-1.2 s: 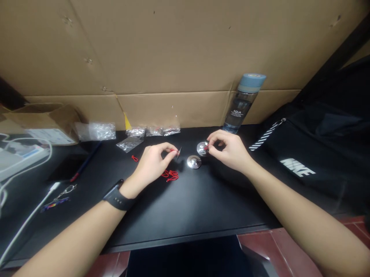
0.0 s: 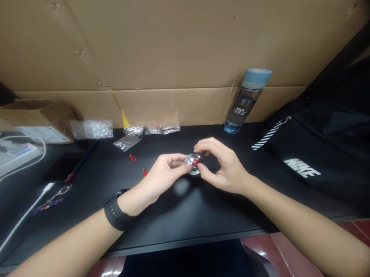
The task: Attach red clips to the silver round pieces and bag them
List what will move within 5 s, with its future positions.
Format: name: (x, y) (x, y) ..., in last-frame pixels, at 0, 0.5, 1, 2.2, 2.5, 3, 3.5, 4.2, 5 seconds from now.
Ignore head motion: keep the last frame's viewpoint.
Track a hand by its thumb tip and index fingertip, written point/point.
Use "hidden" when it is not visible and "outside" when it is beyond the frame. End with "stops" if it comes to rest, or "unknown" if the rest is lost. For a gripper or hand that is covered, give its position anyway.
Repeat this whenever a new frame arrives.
silver round piece with red loop: (193, 165) (193, 166) (196, 162) (200, 156) (202, 155) (200, 163) (196, 166) (193, 172) (192, 177)
silver round piece with red loop: (193, 161) (194, 164) (197, 160) (201, 155) (202, 153) (200, 162) (196, 165) (194, 172) (192, 176)
small clear plastic bag: (127, 142) (127, 142) hidden (190, 159) (192, 160) (189, 162) (183, 163) stops
left hand: (197, 164)/(198, 160) (194, 165)/(198, 159) (153, 143)/(150, 132) (190, 185)/(199, 172) (193, 180)/(200, 166) (192, 177)/(194, 169) (183, 167)/(181, 167) (176, 166)/(176, 169) (179, 169)/(178, 169)
right hand: (200, 165)/(194, 155) (195, 170)/(184, 158) (199, 166)/(189, 158) (200, 162)/(192, 149) (201, 162)/(193, 149) (199, 169)/(189, 156) (196, 174)/(186, 162) (195, 180)/(183, 168) (195, 186)/(181, 174)

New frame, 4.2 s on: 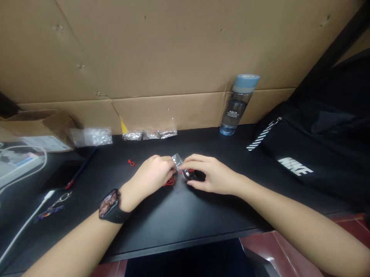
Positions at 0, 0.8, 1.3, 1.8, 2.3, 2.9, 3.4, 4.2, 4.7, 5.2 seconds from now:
silver round piece with red loop: (189, 175) (188, 179) (188, 178) (189, 171) (188, 168) (187, 171) (187, 163) (185, 171) (186, 171) (188, 168)
silver round piece with red loop: (190, 174) (188, 179) (188, 178) (190, 170) (189, 167) (188, 170) (187, 163) (186, 170) (186, 171) (188, 167)
small clear plastic bag: (178, 166) (179, 165) (178, 165) (179, 166) (177, 161) (177, 163) (179, 160) (181, 159) (177, 155) (176, 152)
left hand: (174, 170)/(173, 172) (176, 172)/(176, 172) (174, 169)/(176, 171) (176, 173)/(176, 173) (175, 172)/(174, 176) (175, 165)/(174, 168) (179, 167)/(176, 171) (176, 164)/(178, 166) (177, 162)/(179, 164) (179, 164)/(182, 165)
right hand: (191, 182)/(179, 171) (191, 188)/(178, 177) (191, 188)/(179, 176) (191, 178)/(181, 168) (190, 176)/(182, 165) (187, 180)/(179, 167) (187, 173)/(183, 160) (186, 182)/(181, 169) (184, 180)/(181, 169) (185, 178)/(183, 166)

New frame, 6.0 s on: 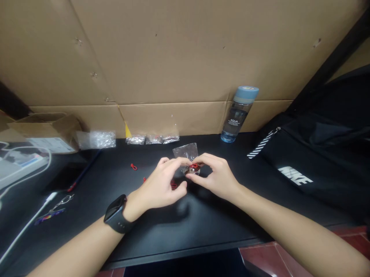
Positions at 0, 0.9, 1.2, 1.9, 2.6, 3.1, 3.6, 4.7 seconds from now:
small clear plastic bag: (186, 155) (182, 157) (185, 160) (187, 165) (187, 168) (187, 169) (190, 174) (187, 176)
left hand: (184, 180)/(192, 166) (185, 173)/(194, 164) (186, 172)/(195, 165) (187, 170)/(192, 158) (187, 171)/(193, 164) (188, 171)/(193, 165) (189, 174)/(193, 170) (184, 164)/(191, 163)
right hand: (189, 175)/(191, 168) (189, 175)/(189, 164) (192, 178)/(191, 154) (194, 172)/(195, 166) (193, 174)/(196, 175) (192, 175)/(194, 175) (193, 184)/(196, 181) (202, 172)/(201, 174)

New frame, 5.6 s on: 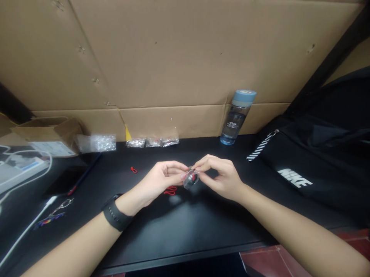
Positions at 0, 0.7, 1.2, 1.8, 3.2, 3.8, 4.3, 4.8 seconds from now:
silver round piece with red loop: (191, 179) (196, 188) (199, 182) (195, 170) (193, 176) (195, 183) (195, 189) (194, 201)
silver round piece with red loop: (193, 178) (191, 175) (198, 176) (194, 168) (193, 172) (193, 176) (195, 185) (194, 200)
small clear plastic bag: (190, 179) (195, 184) (197, 184) (189, 175) (190, 183) (195, 183) (197, 183) (205, 194)
left hand: (190, 177)/(189, 171) (187, 171)/(187, 167) (196, 187)/(197, 173) (192, 175)/(183, 174) (184, 173)/(185, 174) (188, 180)/(191, 172) (187, 186)/(194, 184) (194, 209)/(202, 201)
right hand: (199, 173)/(199, 177) (198, 177)/(199, 179) (197, 167)/(199, 166) (203, 158)/(197, 155) (196, 169)/(196, 162) (198, 166)/(194, 162) (207, 168)/(199, 160) (209, 176)/(204, 170)

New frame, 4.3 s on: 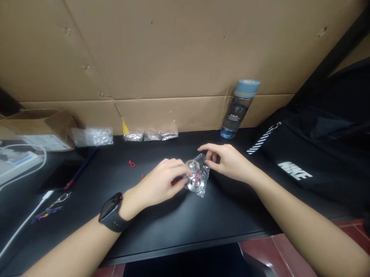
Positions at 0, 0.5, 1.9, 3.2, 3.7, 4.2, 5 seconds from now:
silver round piece with red loop: (195, 182) (194, 194) (192, 183) (189, 176) (191, 177) (192, 175) (162, 134)
silver round piece with red loop: (195, 178) (194, 193) (192, 181) (189, 176) (191, 176) (192, 174) (162, 133)
small clear plastic bag: (197, 176) (205, 187) (203, 194) (189, 176) (191, 177) (192, 175) (162, 133)
left hand: (186, 179)/(194, 177) (194, 202)/(202, 193) (192, 196)/(190, 194) (179, 174)/(178, 164) (184, 176)/(193, 171) (185, 176)/(190, 173) (141, 146)/(143, 141)
right hand: (207, 161)/(199, 154) (209, 170)/(204, 164) (205, 190)/(202, 187) (203, 177)/(206, 178) (201, 181)/(192, 180) (197, 180)/(193, 175) (172, 133)/(170, 132)

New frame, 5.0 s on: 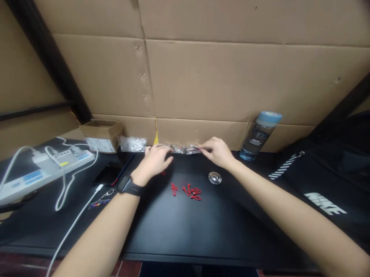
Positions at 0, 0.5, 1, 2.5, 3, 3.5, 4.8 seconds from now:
silver round piece with red loop: (193, 149) (180, 149) stops
silver round piece with red loop: (193, 148) (180, 148) stops
small clear plastic bag: (193, 148) (178, 148) stops
red loop clip: (163, 173) (163, 173) (166, 174) (212, 173) (208, 173) (206, 173) (217, 173)
left hand: (174, 157)/(175, 153) (169, 159)/(171, 159) (162, 174)/(165, 173) (206, 172)/(209, 173) (206, 173)/(209, 172) (203, 173)/(207, 174) (213, 176)/(211, 164)
right hand: (201, 150)/(198, 148) (186, 148)/(182, 144) (219, 187)/(211, 176) (217, 184)/(214, 163) (215, 183)/(215, 163) (213, 187)/(214, 166) (215, 182)/(216, 169)

